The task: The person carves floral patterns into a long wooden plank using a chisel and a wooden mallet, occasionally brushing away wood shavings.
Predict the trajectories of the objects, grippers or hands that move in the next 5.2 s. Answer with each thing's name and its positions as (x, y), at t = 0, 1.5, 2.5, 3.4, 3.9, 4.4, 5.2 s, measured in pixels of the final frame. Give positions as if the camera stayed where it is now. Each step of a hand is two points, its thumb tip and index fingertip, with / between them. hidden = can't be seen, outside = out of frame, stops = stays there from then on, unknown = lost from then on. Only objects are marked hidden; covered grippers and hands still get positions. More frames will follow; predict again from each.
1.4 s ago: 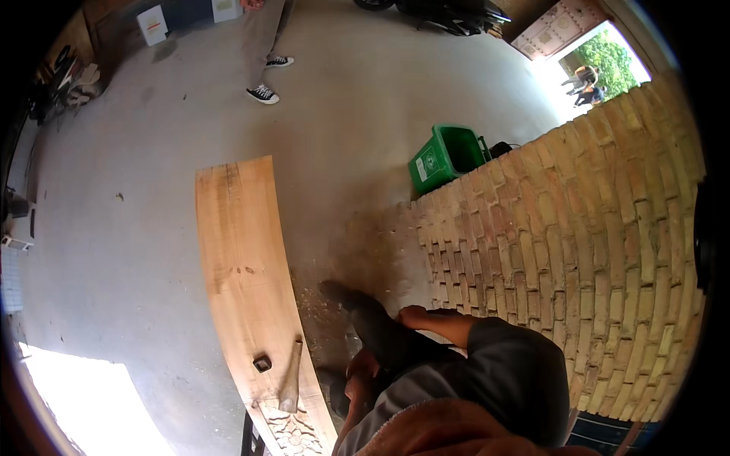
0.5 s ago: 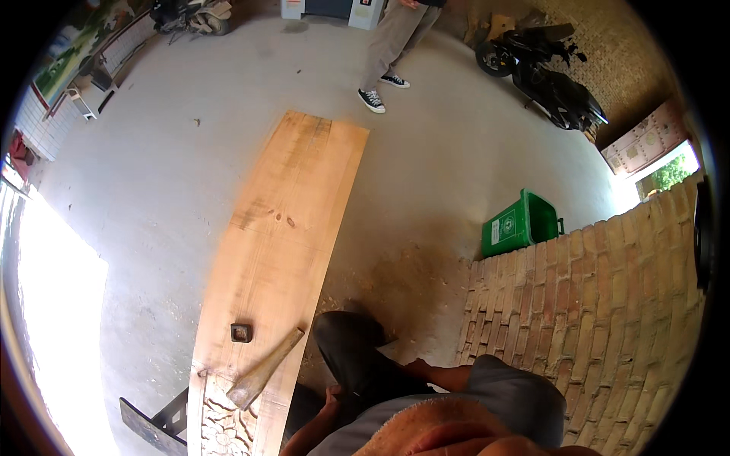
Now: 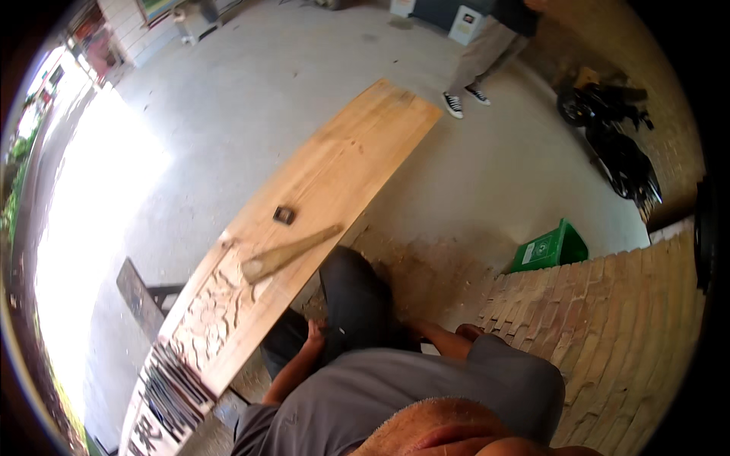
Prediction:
wooden mallet: (285, 255) (287, 249) (336, 191) (337, 195) (339, 197) (338, 198) (330, 194)
left hand: (334, 330)/(335, 325) (220, 334)/(218, 335) (217, 365)/(212, 364) (195, 373)/(188, 371) (195, 375)/(189, 377) (194, 373)/(188, 374) (191, 370)/(186, 371)
right hand: (397, 327)/(398, 326) (291, 255)/(278, 232) (330, 198)/(340, 173) (333, 201)/(340, 175) (332, 203)/(341, 177) (330, 202)/(339, 178) (326, 199)/(332, 173)

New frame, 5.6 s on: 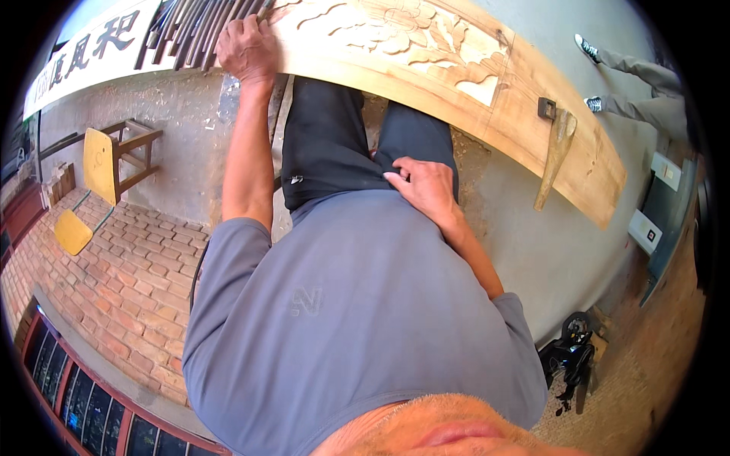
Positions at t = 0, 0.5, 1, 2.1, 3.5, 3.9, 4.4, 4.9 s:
flat chisel with wooden handle: hidden hidden hidden (248, 12) (248, 12) (246, 8) (355, 27) (593, 162)
left hand: (264, 22)/(255, 19) (269, 21)/(260, 20) (258, 23)/(248, 18) (188, 55)/(185, 58) (246, 38)/(238, 39) (235, 38)/(230, 39) (323, 60)/(323, 50) (469, 168)/(476, 158)
right hand: (390, 175)/(399, 166) (427, 177)/(431, 174) (444, 149)/(445, 154) (434, 123)/(436, 133) (435, 122)/(435, 132) (434, 121)/(435, 130) (436, 118)/(454, 99) (595, 145)/(583, 139)

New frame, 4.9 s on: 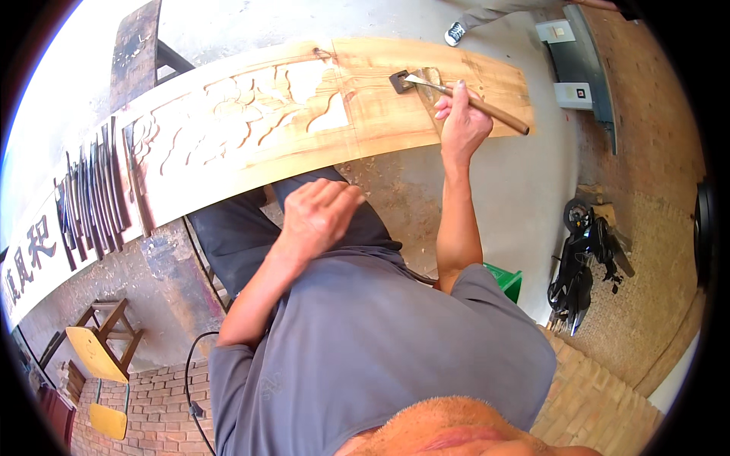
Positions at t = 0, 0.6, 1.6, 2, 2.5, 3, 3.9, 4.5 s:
flat chisel with wooden handle: (468, 100) (458, 90) (419, 115) (331, 179) (295, 148) (178, 117) (300, 54) (347, 121)
left hand: (356, 201)/(355, 190) (308, 163)/(304, 164) (284, 175)/(281, 161) (307, 158)/(311, 133) (295, 152)/(282, 121) (199, 147)/(218, 113) (304, 136)/(265, 99) (368, 142)/(369, 94)
right hand: (458, 84)/(445, 87) (451, 79)/(435, 88) (397, 101)/(397, 83) (320, 183)/(318, 164) (278, 124)/(280, 107) (160, 147)/(175, 126) (267, 71)/(277, 58) (377, 118)/(368, 114)

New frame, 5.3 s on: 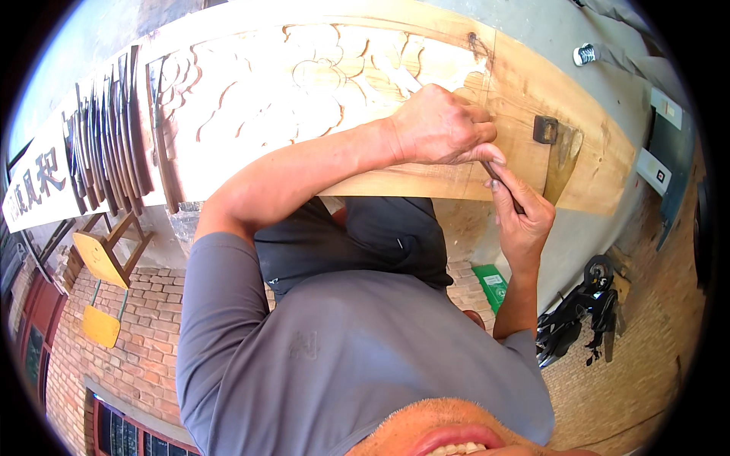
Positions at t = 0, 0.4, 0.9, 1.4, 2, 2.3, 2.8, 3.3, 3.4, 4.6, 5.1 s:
flat chisel with wooden handle: (470, 144) (471, 143) (467, 126) (471, 118) (475, 143) (471, 137) (468, 136) (486, 124) (490, 115) (448, 124) (449, 121)
left hand: (497, 163)/(467, 139) (500, 160)/(467, 138) (505, 131)/(466, 126) (509, 115)/(471, 116) (502, 157)/(472, 140) (504, 149)/(471, 134) (504, 133)/(472, 130) (520, 111)/(484, 115) (492, 99)/(463, 108) (479, 107)/(449, 114) (479, 105)/(448, 113)
right hand: (494, 184)/(495, 162) (494, 188)/(495, 164) (493, 168)/(493, 145) (500, 151)/(497, 131) (501, 187)/(501, 163) (495, 179)/(496, 158) (495, 176)/(493, 157) (509, 154)/(508, 136) (485, 147)/(483, 128) (468, 164)/(471, 142) (470, 163)/(472, 142)

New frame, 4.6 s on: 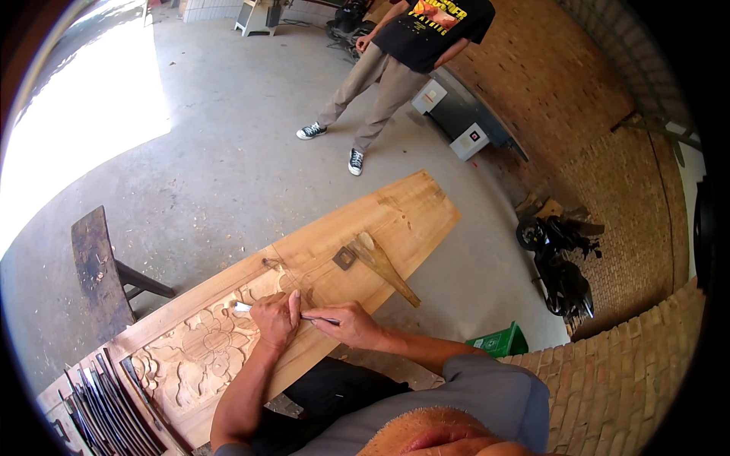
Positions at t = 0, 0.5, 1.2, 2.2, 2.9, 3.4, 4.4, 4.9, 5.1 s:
flat chisel with wooden handle: (291, 315) (290, 312) (309, 306) (302, 313) (299, 308) (300, 305) (302, 309) (300, 304) (298, 300)
left hand: (295, 292)/(289, 309) (295, 290)/(289, 309) (319, 290)/(307, 300) (314, 296)/(301, 310) (310, 286)/(299, 305) (307, 282)/(298, 302) (312, 293)/(303, 305) (311, 284)/(300, 300) (309, 282)/(302, 290)
right hand: (317, 322)/(307, 311) (317, 321)/(308, 311) (334, 316)/(321, 304) (332, 320)/(322, 309) (329, 314)/(318, 305) (327, 308)/(315, 299) (331, 314)/(319, 306) (328, 308)/(317, 299) (326, 303)/(314, 294)

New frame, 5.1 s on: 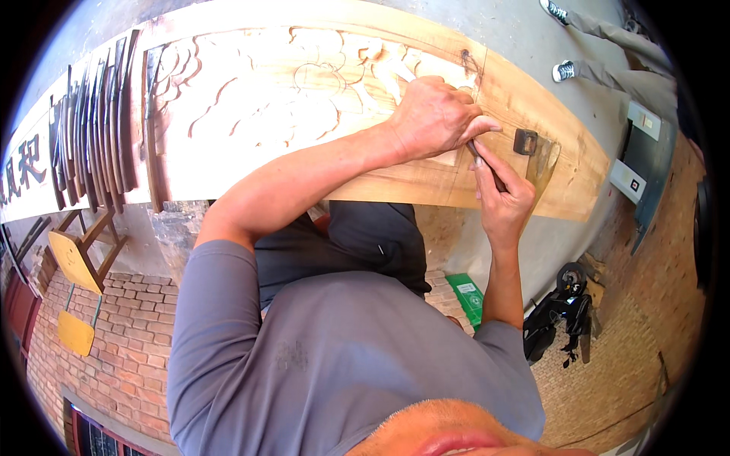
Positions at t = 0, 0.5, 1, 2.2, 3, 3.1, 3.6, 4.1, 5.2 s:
flat chisel with wooden handle: (456, 127) (448, 109) (459, 138) (462, 118) (463, 102) (466, 125) (453, 142) (450, 135) (446, 122)
left hand: (489, 126)/(468, 122) (484, 107)/(458, 112) (491, 151)/(464, 137) (492, 117)/(464, 114) (496, 128)/(471, 109) (496, 143)/(470, 122) (491, 155)/(458, 142) (490, 136)/(455, 136) (490, 118)/(453, 123)
right hand: (479, 163)/(479, 142) (476, 145)/(474, 128) (481, 176)/(481, 155) (485, 151)/(484, 132) (503, 142)/(498, 122) (490, 164)/(488, 147) (472, 184)/(473, 165) (468, 173)/(471, 156) (467, 156)/(467, 140)

